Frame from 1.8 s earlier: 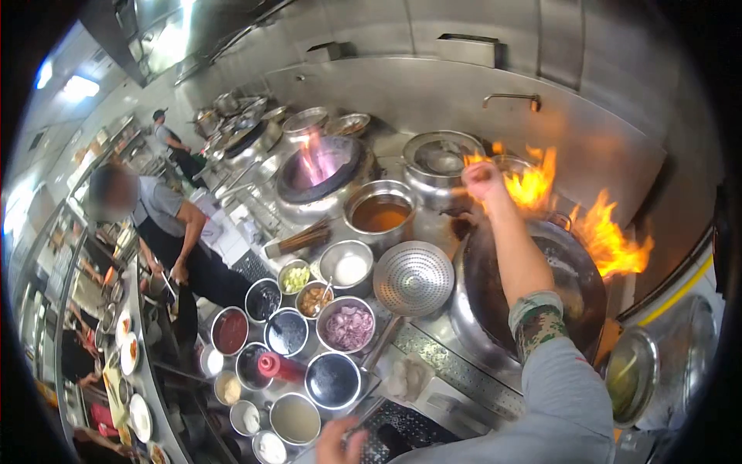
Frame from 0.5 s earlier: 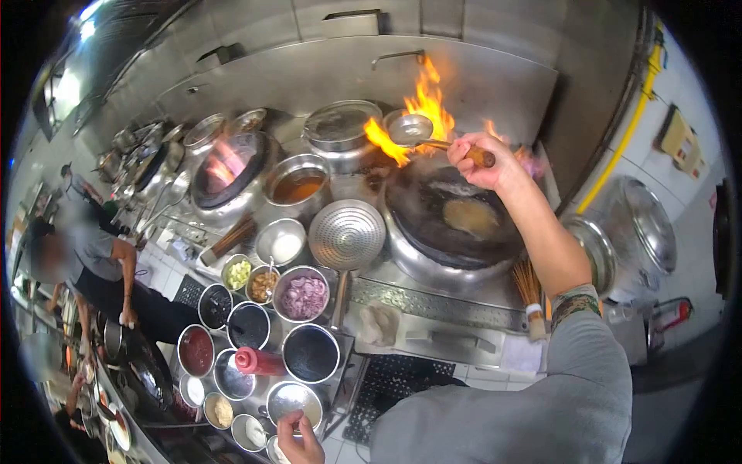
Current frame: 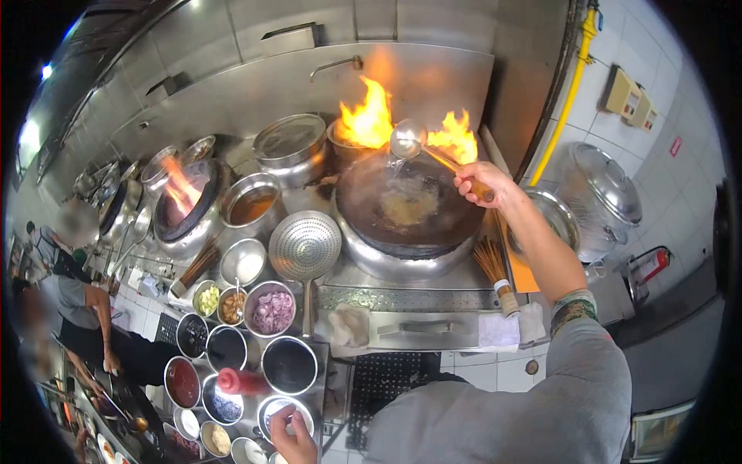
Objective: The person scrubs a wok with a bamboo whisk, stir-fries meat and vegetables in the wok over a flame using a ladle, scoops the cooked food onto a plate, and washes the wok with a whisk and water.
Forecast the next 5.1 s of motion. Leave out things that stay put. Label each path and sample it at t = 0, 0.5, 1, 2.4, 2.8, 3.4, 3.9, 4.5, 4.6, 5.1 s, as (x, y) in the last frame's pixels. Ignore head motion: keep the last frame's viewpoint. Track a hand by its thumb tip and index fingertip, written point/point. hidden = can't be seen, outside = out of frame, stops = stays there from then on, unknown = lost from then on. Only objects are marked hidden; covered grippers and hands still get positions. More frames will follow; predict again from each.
large black wok: (409, 200) (409, 200) (413, 200) (407, 198) (407, 198) (407, 198) (409, 198) (403, 193) (387, 185) (323, 150)
steel ladle with wooden grip: (438, 157) (520, 173) (544, 208) (541, 196) stops
bamboo wok whisk: (496, 276) (496, 276) (496, 276) (430, 176) (414, 179) (460, 205) (441, 187) (504, 161) (508, 167) (516, 229)
crumpled beige cloth: (348, 325) (348, 325) (348, 325) (348, 324) (347, 330) (353, 331) (410, 269) (380, 265) (376, 259) (312, 202)
left hand: (296, 413)/(294, 411) (382, 333)/(378, 327) (446, 248)/(438, 245) (351, 318)/(331, 307) (343, 326)/(333, 321) (346, 315)/(358, 310) (405, 235)/(419, 241) (390, 234)/(397, 232) (382, 231)/(388, 230) (309, 176)/(317, 174)
right hand: (459, 173)/(463, 176) (567, 231)/(560, 205) (567, 262)/(570, 239) (456, 188)/(453, 185) (446, 190)/(437, 179) (481, 209)/(476, 204) (470, 189)/(467, 188) (542, 189)/(538, 164) (547, 199)/(542, 176) (542, 266)/(544, 241)

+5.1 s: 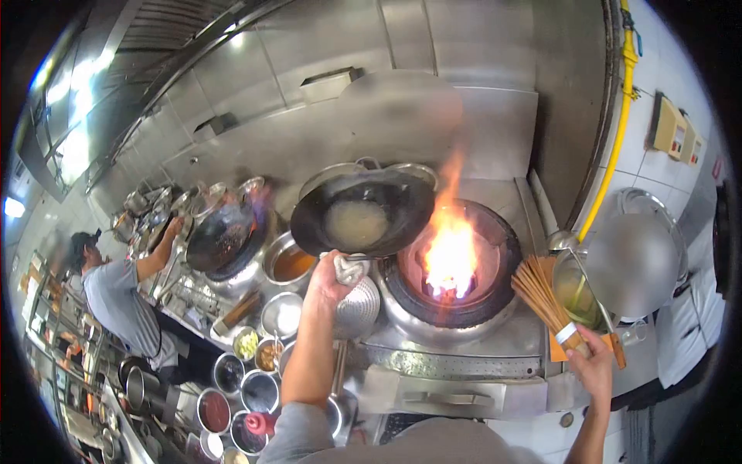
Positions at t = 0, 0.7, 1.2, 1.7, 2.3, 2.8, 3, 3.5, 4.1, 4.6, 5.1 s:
large black wok: (363, 213) (340, 146) (357, 167) (454, 235) (457, 270) (447, 264) stops
bamboo wok whisk: (552, 311) (561, 350) (554, 334) (563, 243) (575, 232) (437, 277) (493, 214) (495, 219) (486, 216) (491, 226) (545, 238)
crumpled beige cloth: (349, 270) (339, 166) (351, 189) (418, 301) (431, 347) (444, 335) (442, 343) (383, 383) (386, 385) (385, 384) (380, 380)
left hand: (344, 250)/(352, 248) (353, 167)/(336, 171) (350, 172)/(349, 174) (427, 287)/(428, 281) (439, 339)/(440, 335) (444, 319)/(448, 318) (439, 322)/(444, 324) (390, 386)/(378, 381) (394, 383)/(374, 376) (387, 380)/(375, 378) (389, 382)/(366, 381)
right hand: (570, 355)/(578, 327) (556, 407)/(572, 387) (551, 392)/(567, 371) (555, 284)/(563, 264) (567, 263)/(568, 249) (470, 287)/(467, 273) (501, 252)/(503, 237) (505, 254)/(505, 240) (498, 250)/(502, 238) (504, 258)/(506, 244) (565, 280)/(568, 259)

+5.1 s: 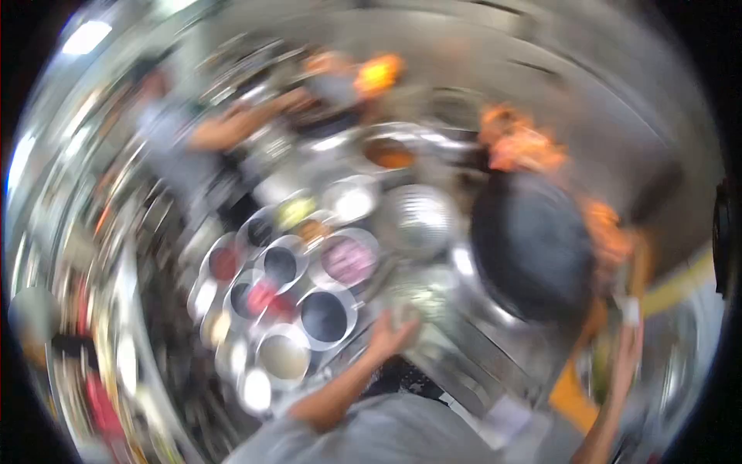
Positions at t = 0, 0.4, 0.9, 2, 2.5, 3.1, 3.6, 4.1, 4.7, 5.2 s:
steel ladle with wooden grip: (623, 353) (623, 353) (622, 345) (420, 174) (510, 199) (597, 282) (450, 170) (258, 346) (242, 368) (231, 370)
bamboo wok whisk: (634, 284) (543, 363) (538, 376) stops
small steel ingredient bowl: hidden (168, 453) (168, 453) (168, 453) (168, 453) (168, 453) (168, 453) (172, 450) (168, 428) (162, 368)
left hand: (413, 323)/(390, 308) (424, 323)/(398, 308) (415, 317)/(400, 307) (414, 325)/(390, 291) (511, 324)/(514, 295) (542, 327)/(535, 319) (346, 403)/(328, 380) (183, 460)/(189, 458) (180, 444)/(182, 443) (172, 385)/(173, 385)
right hand: (614, 334)/(628, 318) (548, 389)/(559, 376) (607, 403)/(615, 391) (428, 206)/(424, 193) (524, 255)/(518, 229) (593, 325)/(593, 301) (457, 209)/(454, 190) (286, 403)/(288, 365) (269, 412)/(274, 384) (264, 416)/(265, 388)

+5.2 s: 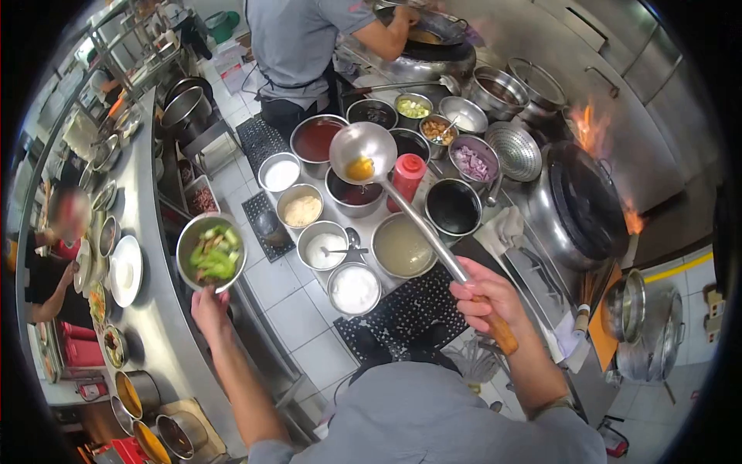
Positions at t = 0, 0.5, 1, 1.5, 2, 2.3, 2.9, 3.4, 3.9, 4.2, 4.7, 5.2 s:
steel ladle with wooden grip: (423, 226) (578, 210) (644, 257) (643, 287) (637, 329) (643, 325) (642, 259) (638, 249) (634, 212) (560, 182) (470, 186) (473, 174)
small steel ingredient bowl: (211, 252) (624, 163) (657, 203) (643, 183) (656, 204) (652, 206) (647, 210) (660, 191) (633, 148) (547, 89) (185, 384) (182, 399)
left hand: (210, 284)/(210, 284) (493, 152)/(491, 150) (597, 174)/(593, 172) (589, 165)/(585, 162) (594, 182)/(591, 181) (592, 187)/(589, 187) (593, 192)/(591, 193) (603, 167)/(601, 166) (569, 147)/(565, 145) (430, 121)/(430, 125) (201, 393)/(202, 390) (177, 402)/(182, 399)
right hand: (468, 286)/(447, 258) (580, 295)/(582, 257) (629, 318)/(642, 295) (628, 324)/(634, 313) (628, 349)/(628, 346) (638, 351)/(633, 347) (638, 294)/(634, 282) (629, 301)/(640, 276) (636, 253)/(630, 237) (583, 239)/(569, 214) (490, 240)/(487, 215) (497, 233)/(491, 207)

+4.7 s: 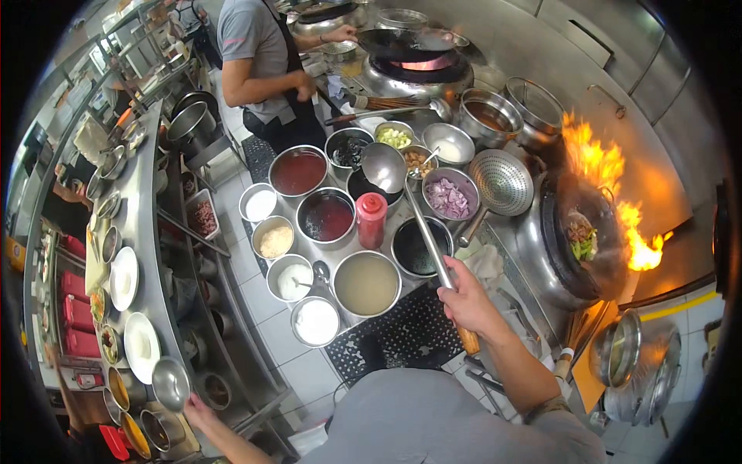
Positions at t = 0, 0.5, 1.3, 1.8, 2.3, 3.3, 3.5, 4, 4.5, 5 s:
steel ladle with wooden grip: (424, 232) (426, 220) (472, 223) (610, 280) (618, 282) (630, 289) (628, 286) (622, 279) (496, 294) (483, 302)
small steel ingredient bowl: (170, 384) (167, 398) hidden hidden hidden hidden hidden hidden (195, 413) (195, 413)
red squeeze bottle: (371, 219) (371, 219) (370, 214) (452, 196) (573, 223) (577, 211) (581, 217) (518, 174) (378, 208) (370, 218)
left hand: (185, 393)/(186, 391) (161, 398)/(166, 396) (387, 219)/(360, 205) (481, 194)/(453, 153) (591, 235)/(593, 203) (596, 233)/(599, 218) (602, 226)/(603, 209) (554, 171)/(538, 142) (401, 209)/(368, 183) (388, 219)/(360, 198)
right hand: (439, 291)/(443, 262) (443, 286)/(445, 255) (496, 290)/(486, 262) (603, 312)/(607, 295) (614, 323)/(617, 304) (621, 330)/(621, 317) (618, 323)/(619, 309) (618, 326)/(621, 308) (519, 368)/(519, 333) (501, 377)/(505, 342)

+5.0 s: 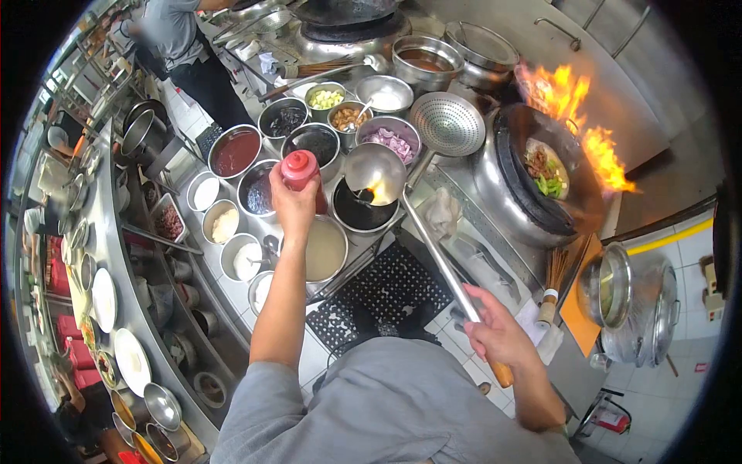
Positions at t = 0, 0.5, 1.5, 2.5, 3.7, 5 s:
steel ladle with wooden grip: (430, 246) (565, 191) (598, 212) (606, 100) (601, 206) (606, 220)
red squeeze bottle: (304, 181) (306, 191) (322, 189) stops
left hand: (316, 176)/(285, 162) (342, 186)/(298, 163) (564, 217)/(558, 204) (578, 220)/(578, 204) (572, 220)/(570, 209) (573, 216)/(568, 210)
right hand: (466, 329)/(465, 288) (566, 297)/(572, 259) (603, 256)/(606, 230) (607, 120)/(606, 120) (603, 239)/(601, 226) (619, 286)/(622, 254)

